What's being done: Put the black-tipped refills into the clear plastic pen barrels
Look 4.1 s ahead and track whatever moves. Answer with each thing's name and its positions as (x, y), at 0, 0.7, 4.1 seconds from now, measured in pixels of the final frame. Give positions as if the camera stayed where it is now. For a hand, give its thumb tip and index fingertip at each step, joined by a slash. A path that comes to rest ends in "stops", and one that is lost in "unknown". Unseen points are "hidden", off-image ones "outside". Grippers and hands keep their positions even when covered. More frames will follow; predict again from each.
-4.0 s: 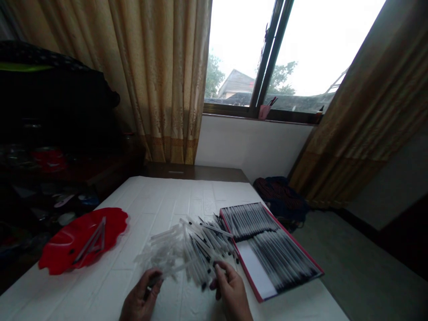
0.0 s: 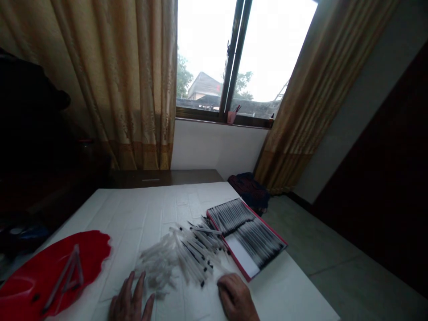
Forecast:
right hand: (225, 288)/(218, 290) (228, 291)/(221, 292) (204, 280)/(200, 291)

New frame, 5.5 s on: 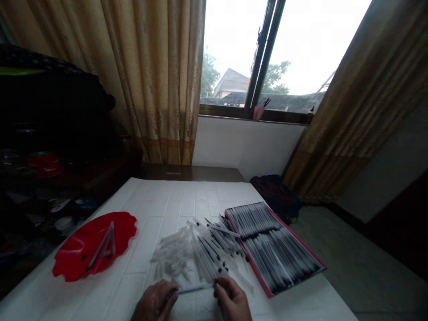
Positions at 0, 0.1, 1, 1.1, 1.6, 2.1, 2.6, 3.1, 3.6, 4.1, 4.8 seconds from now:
clear plastic pen barrel: (194, 289) (194, 290) (193, 288) (194, 287) (191, 288) (193, 288) (188, 286) (188, 285) (191, 285) (175, 273) (174, 274)
black-tipped pen refill: hidden hidden hidden hidden hidden hidden hidden hidden (203, 280) (229, 254) hidden
left hand: (175, 299)/(178, 290) (176, 299)/(178, 292) (176, 300)/(177, 281) (175, 298)/(175, 284) (176, 299)/(176, 285) (175, 299)/(175, 287) (173, 293)/(175, 298) (172, 293)/(174, 298) (173, 296)/(175, 293) (165, 285)/(165, 278) (164, 285)/(164, 278)
right hand: (214, 283)/(214, 283) (214, 285)/(215, 284) (216, 282)/(216, 279) (216, 281)/(216, 280) (218, 282)/(217, 280) (217, 283)/(217, 280) (227, 271)/(225, 271) (229, 265)/(229, 263) (214, 275)/(211, 280) (244, 257)/(245, 256) (228, 256)/(228, 257)

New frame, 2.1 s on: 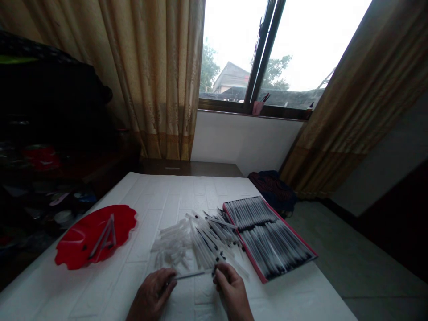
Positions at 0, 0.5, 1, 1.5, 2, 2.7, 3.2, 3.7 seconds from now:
clear plastic pen barrel: (191, 275) (187, 273) (186, 273) (189, 272) (174, 262) (174, 263) (179, 270) (182, 274)
black-tipped pen refill: hidden hidden hidden (201, 268) (226, 244) hidden hidden hidden
left hand: (174, 285)/(175, 274) (173, 279)/(174, 284) (172, 280)/(173, 284) (172, 282)/(174, 279) (165, 272)/(165, 266) (164, 272)/(164, 266) (170, 277)/(171, 270) (170, 276)/(166, 290)
right hand: (215, 270)/(214, 267) (224, 259)/(222, 260) (227, 254)/(226, 252) (212, 263)/(209, 268) (241, 246)/(241, 246) (225, 245)/(225, 247) (199, 259)/(196, 265) (201, 266)/(197, 269)

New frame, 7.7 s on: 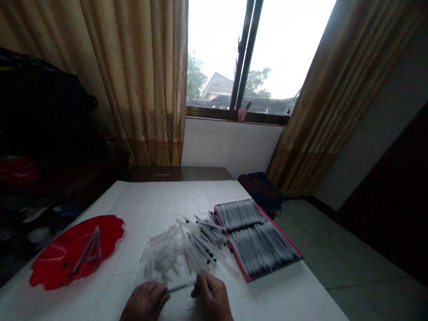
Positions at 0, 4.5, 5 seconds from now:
right hand: (199, 273)/(192, 295) (208, 272)/(204, 271) (208, 271)/(203, 272)

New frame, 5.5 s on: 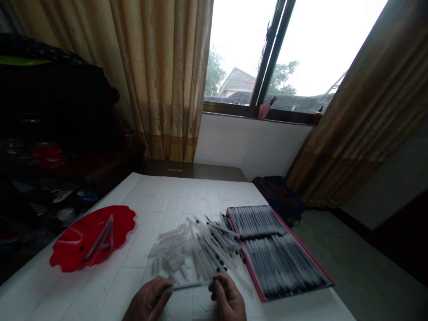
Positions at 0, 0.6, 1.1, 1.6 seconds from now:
right hand: (217, 280)/(213, 279) (217, 281)/(212, 281) (231, 277)/(231, 272) (234, 275)/(229, 269)

